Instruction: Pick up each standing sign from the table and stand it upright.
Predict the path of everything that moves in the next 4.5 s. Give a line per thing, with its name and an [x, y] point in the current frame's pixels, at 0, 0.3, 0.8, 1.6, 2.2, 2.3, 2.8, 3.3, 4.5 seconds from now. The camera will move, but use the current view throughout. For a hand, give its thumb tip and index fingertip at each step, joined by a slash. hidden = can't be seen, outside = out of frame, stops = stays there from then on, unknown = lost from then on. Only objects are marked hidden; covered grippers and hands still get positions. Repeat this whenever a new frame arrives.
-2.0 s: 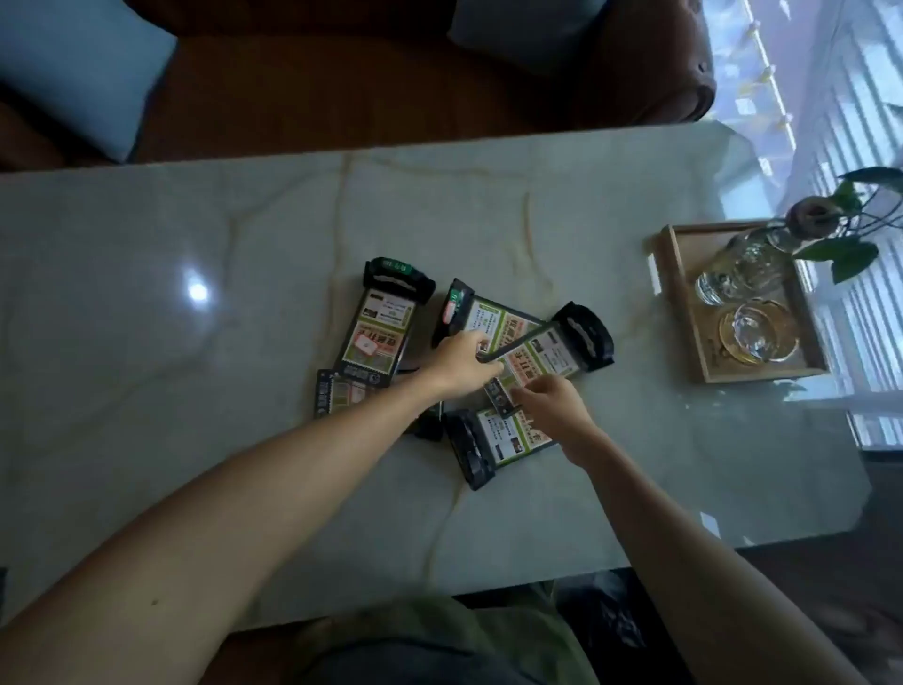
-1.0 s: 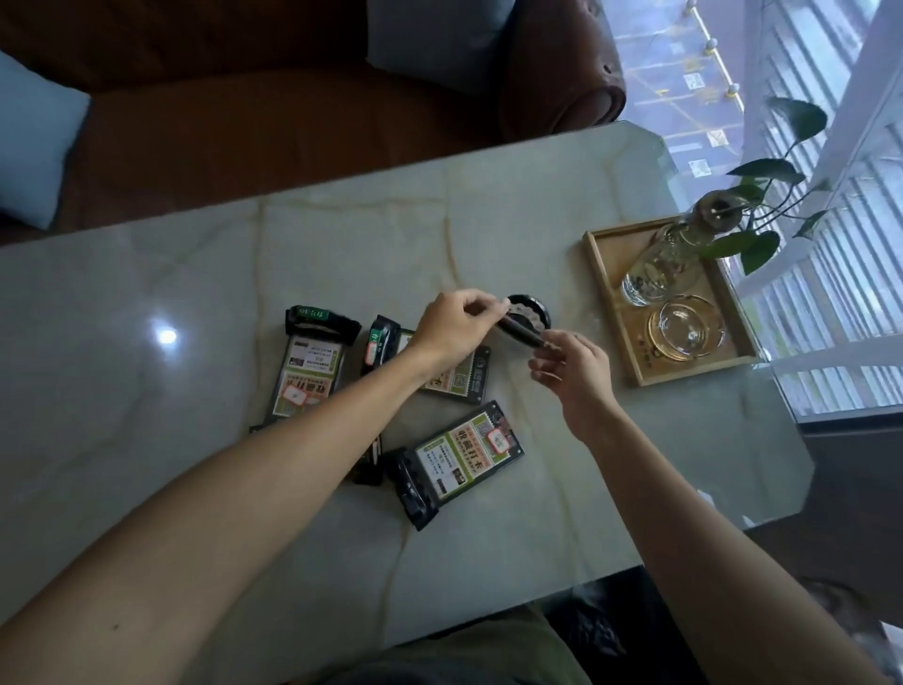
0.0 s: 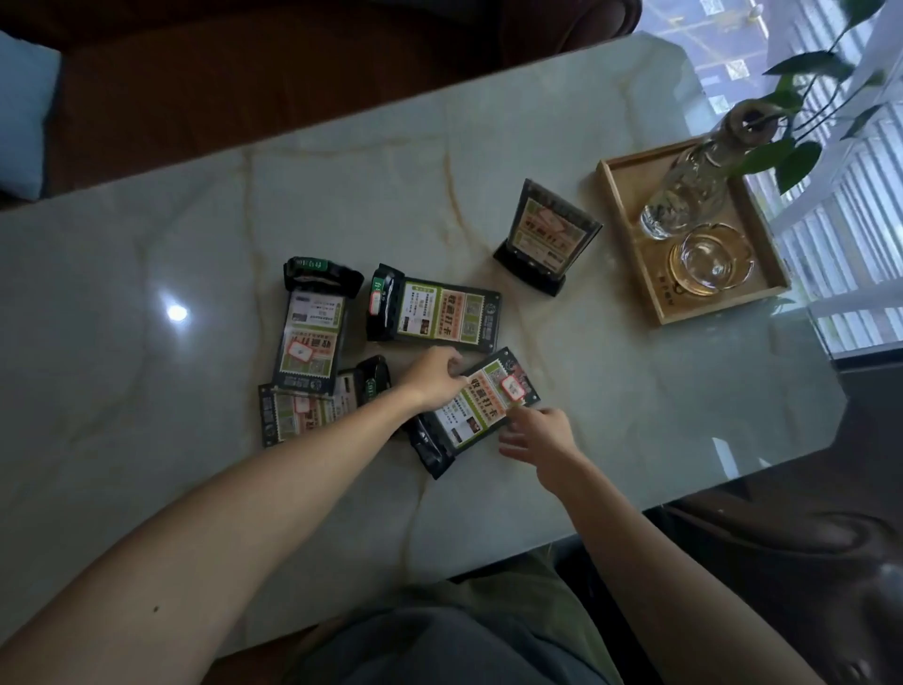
acrylic sign with black base: [473, 407] [478, 406] [536, 353] [534, 364] stops
acrylic sign with black base: [435, 311] [435, 311] [435, 311] [435, 311] [435, 311] [435, 311] [430, 262] [409, 252] [405, 270]
left hand: [467, 381]/[463, 365] [473, 385]/[474, 386] [516, 349]/[514, 344] [435, 340]/[436, 334] [449, 274]/[449, 247] [449, 271]/[449, 244] [420, 247]/[429, 243] [388, 244]/[386, 242] [292, 346]/[283, 338]
right hand: [507, 410]/[505, 420] [508, 413]/[503, 407] [571, 353]/[568, 341] [500, 412]/[503, 415] [436, 339]/[441, 346] [438, 334]/[441, 346] [439, 293]/[443, 286] [442, 268]/[433, 261] [318, 343]/[329, 336]

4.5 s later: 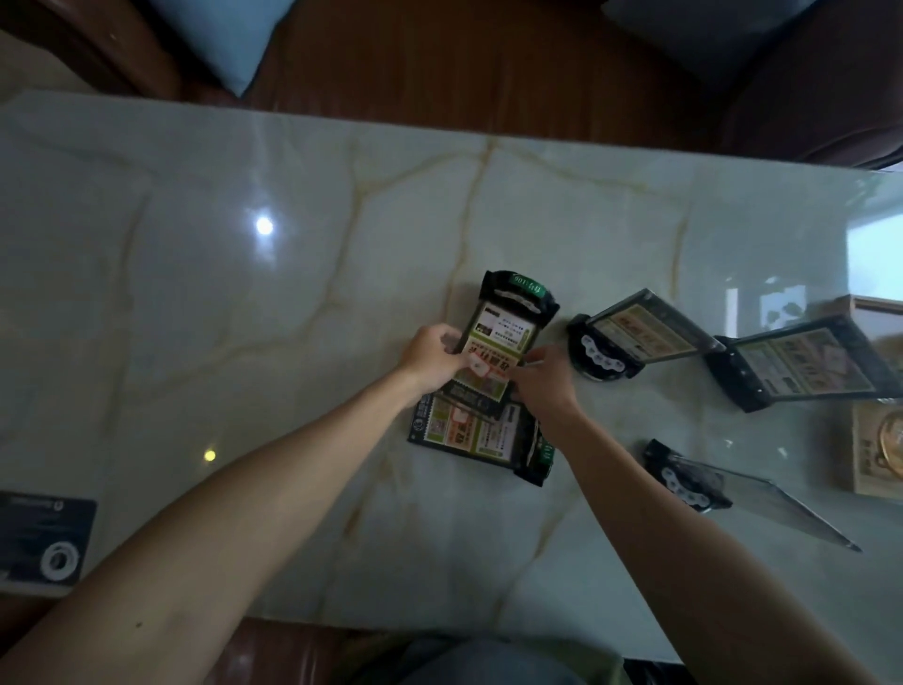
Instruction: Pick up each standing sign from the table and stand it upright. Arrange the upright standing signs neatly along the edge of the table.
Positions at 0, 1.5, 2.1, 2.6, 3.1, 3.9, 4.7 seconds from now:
acrylic sign with black base: [797, 364] [797, 364] [797, 364] [797, 364] [797, 364] [792, 367] outside
acrylic sign with black base: [734, 490] [734, 490] [734, 490] [734, 490] [734, 490] [734, 498] outside
acrylic sign with black base: [501, 340] [513, 251] stops
acrylic sign with black base: [480, 434] [476, 428] [484, 416] [519, 413] [512, 438] stops
left hand: [483, 358]/[469, 343] [436, 395]/[419, 400] [437, 405]/[424, 392] [513, 416]/[511, 402] [547, 443]/[554, 421] [789, 504]/[808, 486] outside
right hand: [503, 364]/[518, 362] [493, 410]/[491, 384] [499, 414]/[503, 406] [548, 419]/[561, 415] [615, 464]/[584, 425] [877, 368]/[871, 363] outside

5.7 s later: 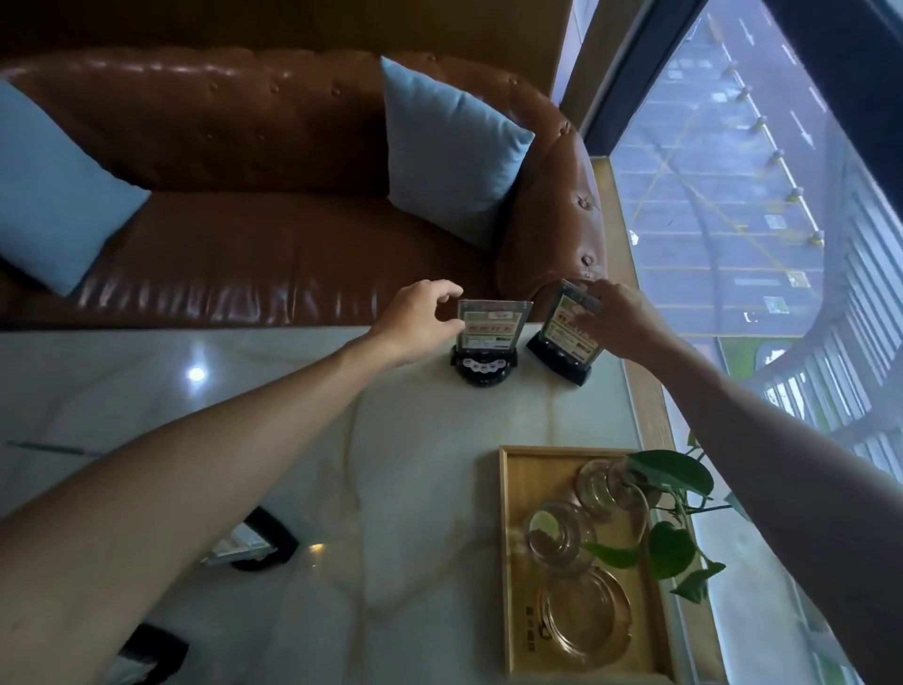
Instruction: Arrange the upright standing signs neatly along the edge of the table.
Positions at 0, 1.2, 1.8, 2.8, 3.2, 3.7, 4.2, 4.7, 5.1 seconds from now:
acrylic sign with black base: [251, 542] [251, 542] [326, 416] [410, 335] stops
acrylic sign with black base: [63, 451] [110, 468] [171, 423] [325, 342] stops
acrylic sign with black base: [141, 660] [141, 660] [141, 660] [141, 660] [141, 660] [141, 660] [125, 650] [168, 493] [211, 376]
left hand: [462, 322]/[459, 291] [64, 472]/[81, 416] [128, 403]/[151, 395] [304, 325]/[319, 307] [206, 366]/[210, 318] [7, 570]/[42, 549] [37, 682]/[42, 667] [96, 502]/[104, 490] [165, 377]/[170, 363]
right hand: [582, 313]/[582, 292] [130, 530]/[183, 498] [310, 393]/[317, 390] [407, 303]/[416, 301] [308, 356]/[332, 304] [125, 646]/[127, 577] outside/[84, 684] [179, 489]/[179, 485] [224, 365]/[227, 370]

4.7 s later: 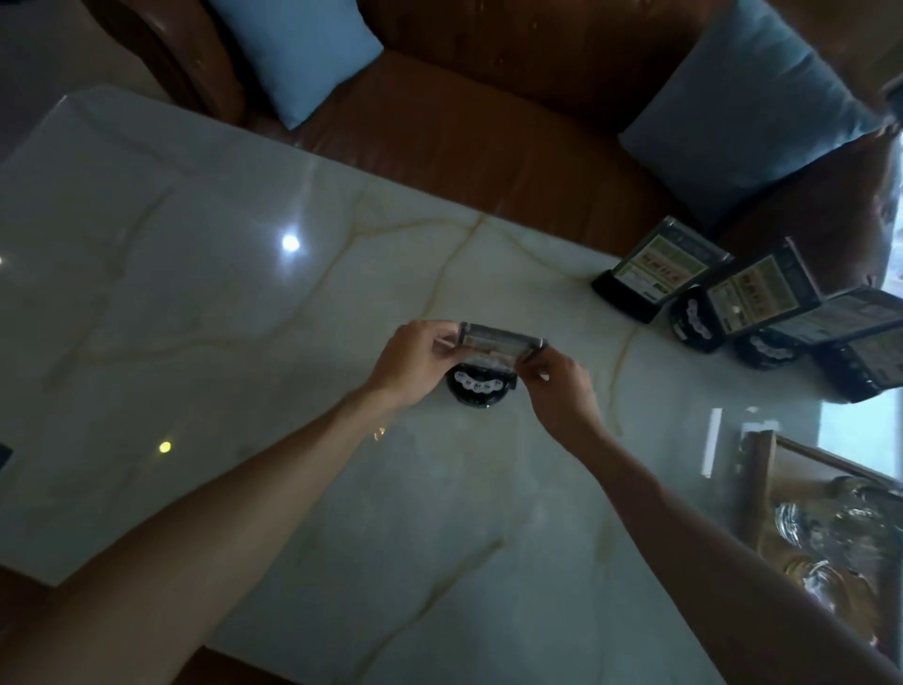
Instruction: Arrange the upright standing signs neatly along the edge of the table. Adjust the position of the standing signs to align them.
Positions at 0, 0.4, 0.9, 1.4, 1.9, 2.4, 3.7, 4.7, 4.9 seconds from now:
acrylic sign with black base: [868, 362] [868, 362] [868, 362] [868, 362] [868, 362] [892, 351] [897, 369] outside outside
acrylic sign with black base: [818, 326] [818, 326] [818, 326] [818, 326] [818, 326] [824, 331] [855, 328] outside outside
acrylic sign with black base: [488, 362] [541, 266] [553, 242] [565, 234] stops
left hand: [473, 350]/[477, 342] [526, 254]/[530, 242] [539, 228]/[540, 225] [685, 191]/[685, 168] outside outside [902, 299]/outside outside outside
right hand: [525, 364]/[518, 359] [575, 263]/[569, 267] [577, 255]/[575, 237] [698, 245]/[686, 221] outside outside outside outside outside

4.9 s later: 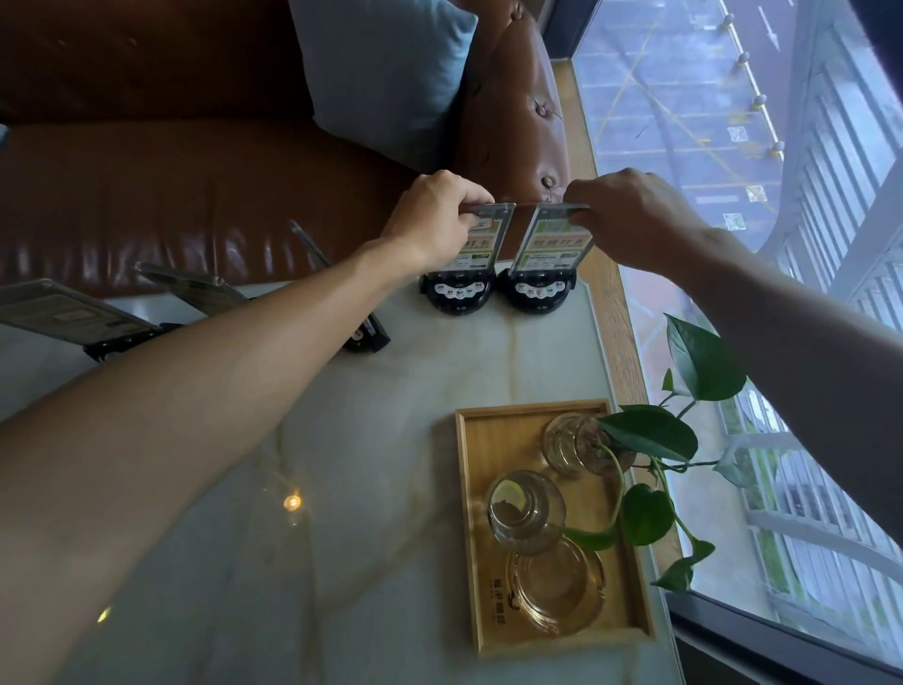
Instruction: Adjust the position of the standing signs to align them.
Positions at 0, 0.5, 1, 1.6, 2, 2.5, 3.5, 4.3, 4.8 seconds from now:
acrylic sign with black base: [467, 257] [468, 257] [468, 256] [385, 276] stops
acrylic sign with black base: [344, 297] [344, 297] [344, 297] [344, 297] [330, 298] [342, 271] [348, 268] [330, 268] [324, 268]
left hand: [475, 216]/[493, 209] [476, 214]/[495, 207] [461, 218]/[488, 208] [342, 184]/[372, 159] [288, 244]/[314, 230] [299, 228]/[316, 221] [324, 222]/[342, 215] stops
right hand: [580, 209]/[578, 205] [578, 206]/[581, 207] [577, 216]/[565, 201] [476, 186]/[478, 144] [318, 284]/[332, 276] [362, 218]/[354, 218] [391, 219]/[382, 212] stops

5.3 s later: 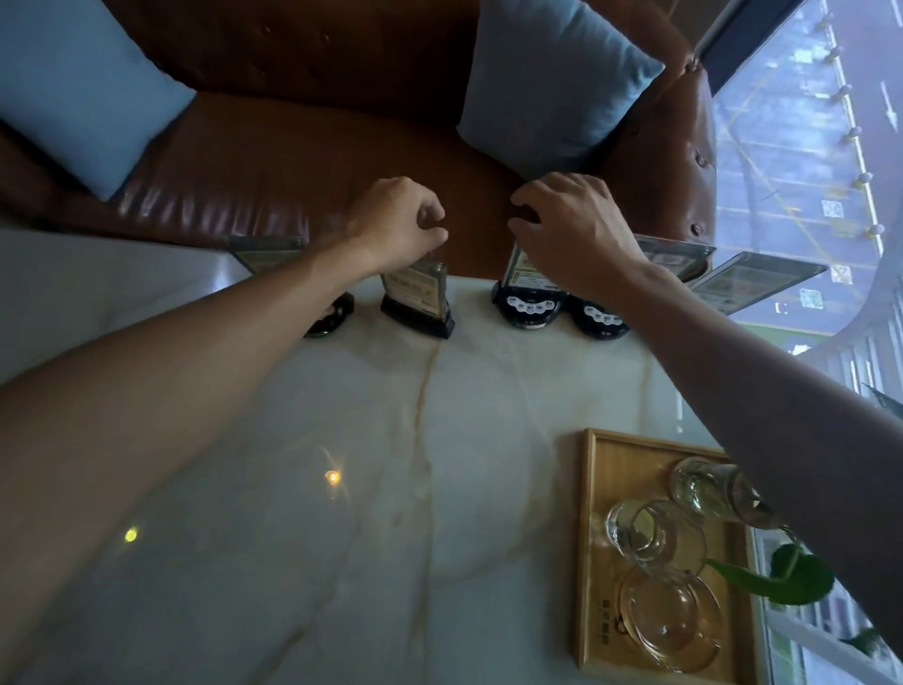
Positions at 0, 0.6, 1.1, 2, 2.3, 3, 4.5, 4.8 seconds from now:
acrylic sign with black base: [416, 292] [434, 312] [432, 318] [459, 268] [458, 272] [454, 268] [441, 256] [441, 256]
left hand: [448, 233]/[441, 221] [412, 274]/[408, 257] [403, 290]/[407, 276] [441, 230]/[455, 224] [440, 232]/[454, 228] [429, 229]/[451, 225] [264, 259]/[268, 240] [248, 239]/[267, 235]
right hand: [519, 214]/[520, 199] [464, 249]/[441, 238] [439, 259]/[437, 266] [491, 229]/[478, 233] [497, 230]/[481, 238] [487, 232]/[481, 232] [299, 241]/[294, 229] [301, 225]/[300, 235]

